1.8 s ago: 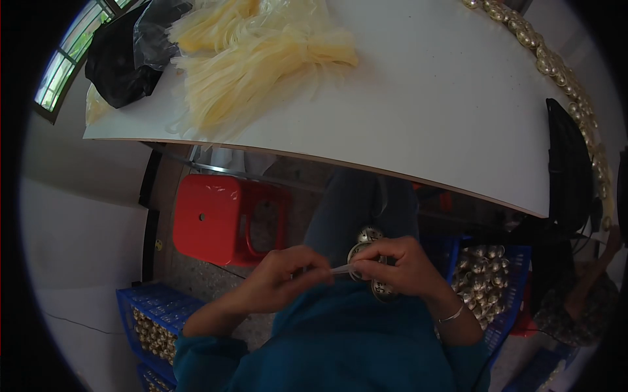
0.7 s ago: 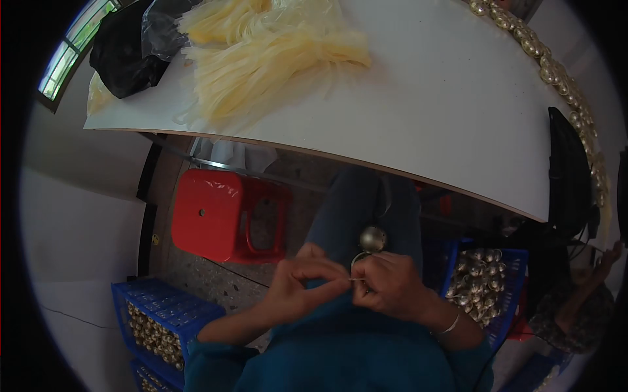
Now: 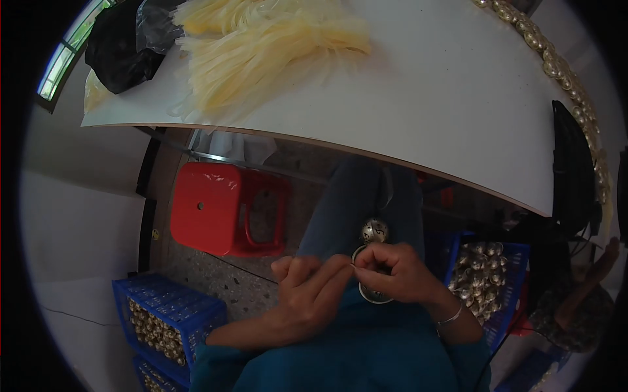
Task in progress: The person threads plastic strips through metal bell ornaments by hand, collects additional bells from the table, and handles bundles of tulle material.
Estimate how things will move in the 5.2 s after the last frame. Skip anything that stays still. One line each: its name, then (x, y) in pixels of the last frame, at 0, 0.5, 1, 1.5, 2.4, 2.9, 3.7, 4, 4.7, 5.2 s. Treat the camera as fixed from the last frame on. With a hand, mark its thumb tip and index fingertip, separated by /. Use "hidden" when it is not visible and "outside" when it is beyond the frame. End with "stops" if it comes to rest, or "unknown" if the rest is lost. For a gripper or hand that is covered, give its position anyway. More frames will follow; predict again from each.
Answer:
gold bell ornament with ring: (376, 287) (378, 270) (364, 295) (376, 280) hidden hidden hidden hidden hidden hidden
gold bell ornament with ring: (374, 231) (374, 231) (374, 231) (374, 231) (374, 231) (377, 234) (346, 227) (345, 229) (348, 231) (349, 234)
thin translucent ribbon strip: (352, 265) (352, 270) (353, 280) (351, 290) hidden hidden hidden hidden hidden hidden
thin translucent ribbon strip: (388, 188) (388, 188) (388, 188) (388, 188) (396, 179) (413, 252) (358, 226) (357, 236) (346, 233) (346, 233)
left hand: (337, 284)/(345, 267) (340, 285)/(347, 276) (344, 287)/(348, 275) (341, 286)/(342, 271) (392, 191)/(389, 186) (378, 249)/(387, 226) (341, 232)/(345, 206) (337, 248)/(336, 209) (340, 252)/(334, 217) (336, 237)/(337, 221)
right hand: (358, 280)/(359, 272) (358, 268)/(363, 264) (356, 281)/(354, 272) (364, 295)/(367, 289) (452, 253)/(452, 243) (453, 216)/(438, 208) (363, 229)/(360, 226) (361, 237)/(362, 235) (348, 236)/(354, 233) (349, 236)/(357, 234)

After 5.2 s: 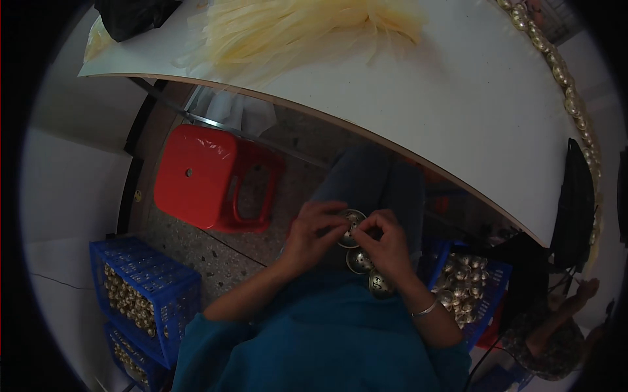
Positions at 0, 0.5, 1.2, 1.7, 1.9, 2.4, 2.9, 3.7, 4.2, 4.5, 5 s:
gold bell ornament with ring: (350, 228) (355, 237) (390, 234) (385, 230) (383, 229) (378, 228) (375, 229) hidden hidden hidden hidden
thin translucent ribbon strip: (351, 228) (379, 247) (392, 250) (390, 238) (374, 236) (363, 233) (365, 226) hidden hidden hidden hidden
left hand: (340, 231)/(343, 214) (345, 234)/(345, 225) (388, 262)/(403, 234) (388, 247)/(392, 238) (382, 245)/(385, 235) (351, 225)/(357, 213) (359, 233)/(356, 230) (357, 258)/(351, 251) (380, 276)/(378, 267) (379, 270)/(376, 264) (376, 275)/(377, 265)
right hand: (354, 233)/(362, 231) (394, 265)/(391, 249) (400, 255)/(390, 247) (413, 239)/(392, 228) (387, 240)/(372, 239) (376, 237)/(366, 237) (377, 239)/(368, 232) (372, 242)/(374, 241) (366, 263)/(367, 261) (373, 267)/(375, 265) (378, 267)/(384, 260)

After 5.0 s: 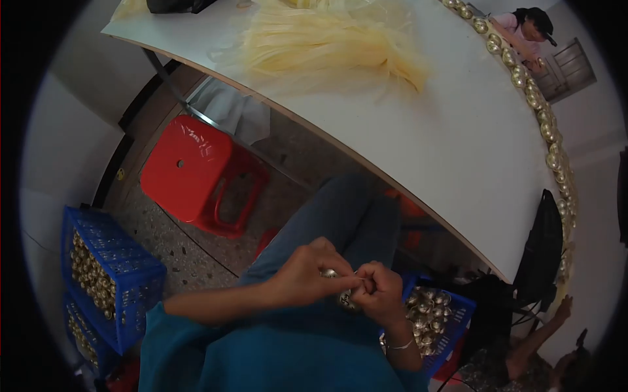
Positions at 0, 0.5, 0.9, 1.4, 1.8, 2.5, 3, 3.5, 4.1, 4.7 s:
gold bell ornament with ring: hidden (363, 297) (365, 297) (378, 315) (383, 314) (405, 301) (402, 323) (397, 331) hidden hidden
thin translucent ribbon strip: hidden (357, 283) (361, 293) (367, 295) (367, 295) (357, 300) (388, 299) (377, 308) hidden hidden
left hand: (351, 286)/(352, 278) (330, 297)/(350, 286) (347, 300)/(358, 286) (344, 296)/(356, 282) (342, 294)/(356, 287) (337, 298)/(337, 293) (372, 305)/(386, 289) (353, 292)/(360, 289) (332, 259)/(339, 253) (427, 69)/(433, 56)
right hand: (352, 281)/(359, 275) (353, 296)/(357, 291) (362, 290)/(367, 285) (387, 306)/(391, 282) (383, 301)/(389, 288) (363, 312)/(366, 299) (398, 304)/(393, 301) (384, 316)/(381, 315) (432, 319)/(431, 321) (416, 311)/(417, 304)

